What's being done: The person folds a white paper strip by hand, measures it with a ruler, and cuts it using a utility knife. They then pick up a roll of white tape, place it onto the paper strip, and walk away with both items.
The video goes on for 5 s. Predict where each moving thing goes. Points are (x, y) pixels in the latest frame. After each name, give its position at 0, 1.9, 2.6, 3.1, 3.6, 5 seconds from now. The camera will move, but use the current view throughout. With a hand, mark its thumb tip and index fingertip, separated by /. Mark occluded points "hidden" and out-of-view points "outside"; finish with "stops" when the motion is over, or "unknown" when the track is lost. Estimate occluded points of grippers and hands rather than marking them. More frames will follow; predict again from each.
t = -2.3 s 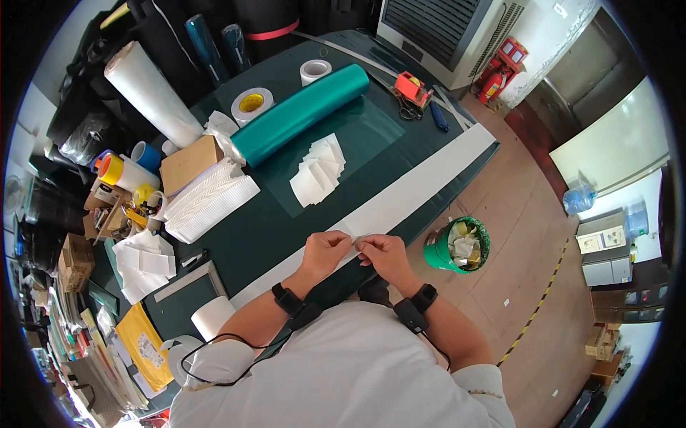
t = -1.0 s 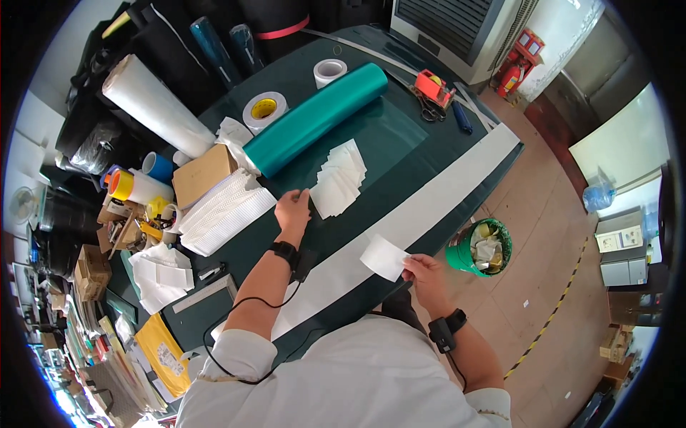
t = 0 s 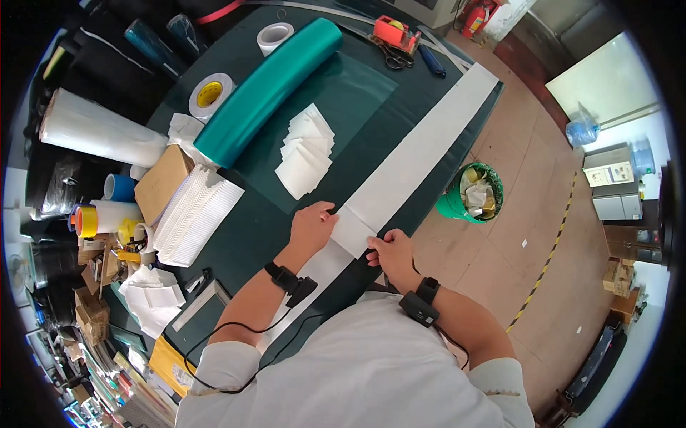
left hand: (335, 217)/(332, 209) (336, 215)/(329, 202) (338, 215)/(329, 203) (345, 213)/(329, 201) (353, 229)/(338, 203) (344, 248)/(333, 223)
right hand: (370, 239)/(381, 242) (369, 238)/(381, 242) (370, 237)/(383, 242) (370, 237)/(382, 242) (370, 236)/(380, 241) (380, 216)/(382, 222)

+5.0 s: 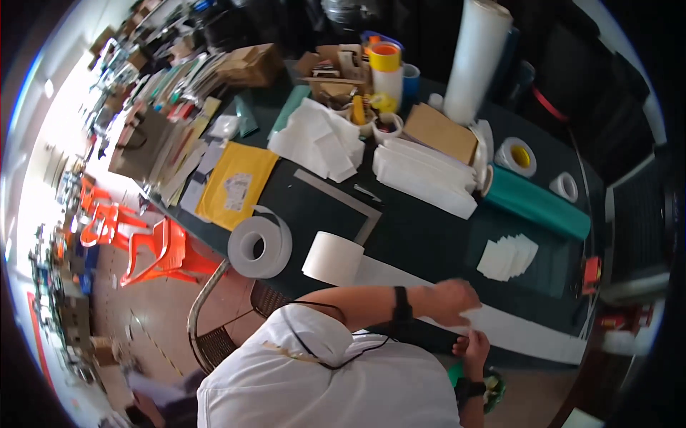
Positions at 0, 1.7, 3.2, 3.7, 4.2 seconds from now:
large roll of white tape: (259, 245) (499, 263) (458, 272) (446, 273) (446, 273)
short steel ruler: (590, 313) (590, 313) (590, 313) (590, 313) (587, 298)
left hand: (461, 319)/(474, 302) (486, 306)/(495, 274) (471, 287)/(479, 240) (514, 325)/(525, 301) (510, 319)/(520, 304)
right hand: (473, 330)/(467, 334) (508, 291)/(523, 264) (531, 304)/(532, 311) (572, 306)/(574, 307) (580, 317)/(581, 321)

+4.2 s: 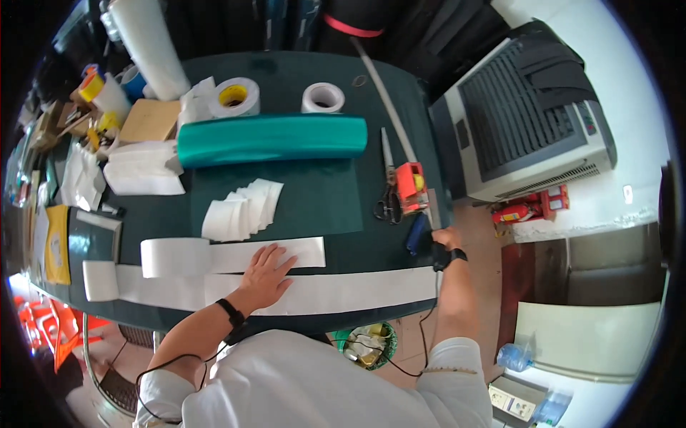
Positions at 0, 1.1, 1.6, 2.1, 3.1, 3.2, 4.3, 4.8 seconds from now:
short steel ruler: (434, 212) (339, 245) (343, 244) stops
left hand: (289, 280)/(295, 258) (287, 281)/(287, 260) (280, 261)/(283, 252) (280, 253)/(281, 251) (279, 254)/(281, 251) (279, 254)/(281, 250) (276, 253)/(277, 247) (155, 262)/(157, 264)
right hand: (435, 235)/(440, 238) (341, 254)/(334, 241) (340, 252)/(335, 238) (340, 252)/(335, 239) (341, 252)/(335, 239) (340, 252)/(335, 239) (341, 253)/(337, 236) (376, 246)/(377, 235)

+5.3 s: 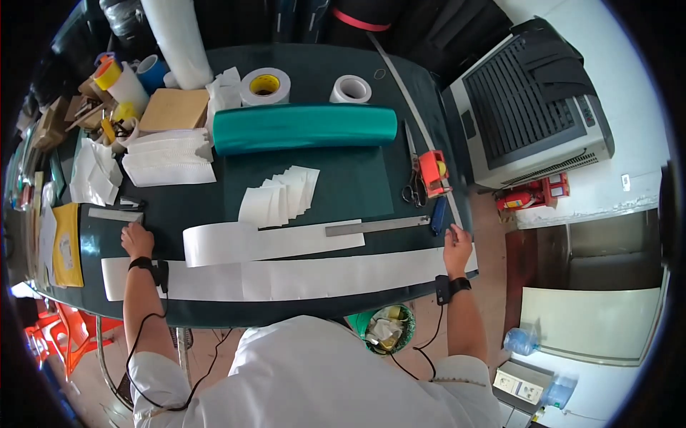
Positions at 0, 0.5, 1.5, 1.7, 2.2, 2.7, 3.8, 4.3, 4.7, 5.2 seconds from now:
L-shaped metal square: (124, 216) (98, 211) (319, 255) stops
blue utility knife: (438, 215) (442, 208) (368, 274) (362, 274) (382, 270) stops
left hand: (140, 228)/(136, 227) (111, 241)/(112, 223) (303, 301)/(313, 286) (310, 306)/(317, 289) (321, 257)/(322, 227) stops
right hand: (447, 231)/(452, 224) (433, 213)/(445, 213) (362, 290)/(363, 278) (359, 291)/(359, 279) (386, 279)/(391, 262) (381, 233)/(379, 220) (375, 232)/(368, 220) (374, 231)/(368, 219) (374, 231)/(368, 219) (377, 236)/(370, 225)

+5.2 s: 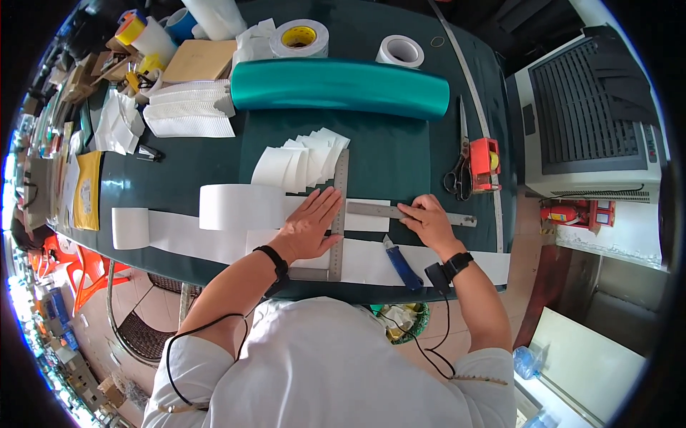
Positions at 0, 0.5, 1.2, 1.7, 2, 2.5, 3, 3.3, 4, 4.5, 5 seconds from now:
short steel ruler: (413, 215) (411, 234) (430, 229) stops
blue utility knife: (403, 265) (403, 265) (403, 265) (393, 263) (376, 240) (353, 220) (354, 221) (354, 220) (354, 219) (353, 236) (354, 253)
right hand: (405, 223)/(400, 208) (403, 241)/(397, 226) (423, 238)/(424, 221) (397, 278)/(406, 261) (375, 256)/(379, 239) (357, 233)/(361, 213) (357, 233)/(361, 214) (356, 233)/(360, 214) (355, 230)/(359, 213) (355, 246)/(357, 229) (358, 262)/(359, 245)

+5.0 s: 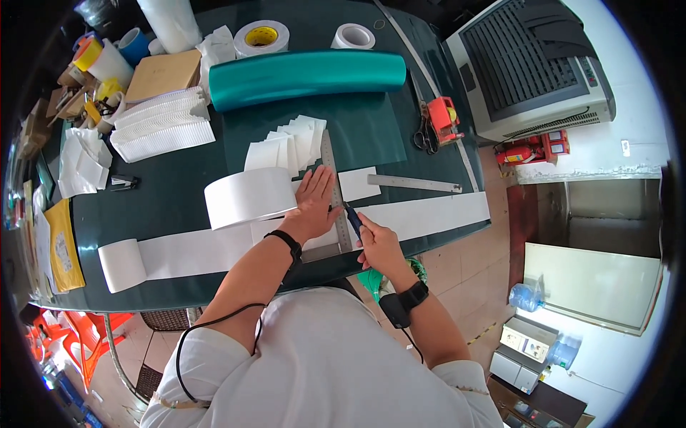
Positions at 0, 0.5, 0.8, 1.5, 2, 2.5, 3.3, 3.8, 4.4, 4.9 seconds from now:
large roll of white tape: (250, 197) (250, 197) (250, 197) (267, 190) (67, 217) (93, 253) (87, 258) stops
L-shaped metal square: (339, 208) (339, 208) (339, 208) (337, 210) (338, 206) (342, 227) (159, 187) stops
blue utility knife: (355, 223) (386, 218) (378, 230) (392, 233) stops
cut piece of white tape: (359, 184) (359, 184) (359, 184) (359, 184) (359, 184) (359, 184) (359, 184) (370, 174) (323, 239) (294, 263)
left hand: (339, 207)/(332, 173) (337, 207)/(331, 172) (340, 231)/(346, 199) (253, 223)/(239, 181) (55, 241)/(60, 236) (89, 273)/(103, 277) (83, 271)/(95, 286) (245, 218)/(242, 228) (320, 238)/(321, 217) (275, 267)/(298, 245)
right hand: (363, 228)/(357, 214) (385, 230)/(392, 208) (386, 243)/(389, 222) (351, 230)/(351, 218) (337, 230)/(351, 223) (351, 236)/(347, 241) (206, 178)/(208, 165) (361, 189)/(365, 188) (330, 228)/(323, 223) (294, 261)/(295, 260)

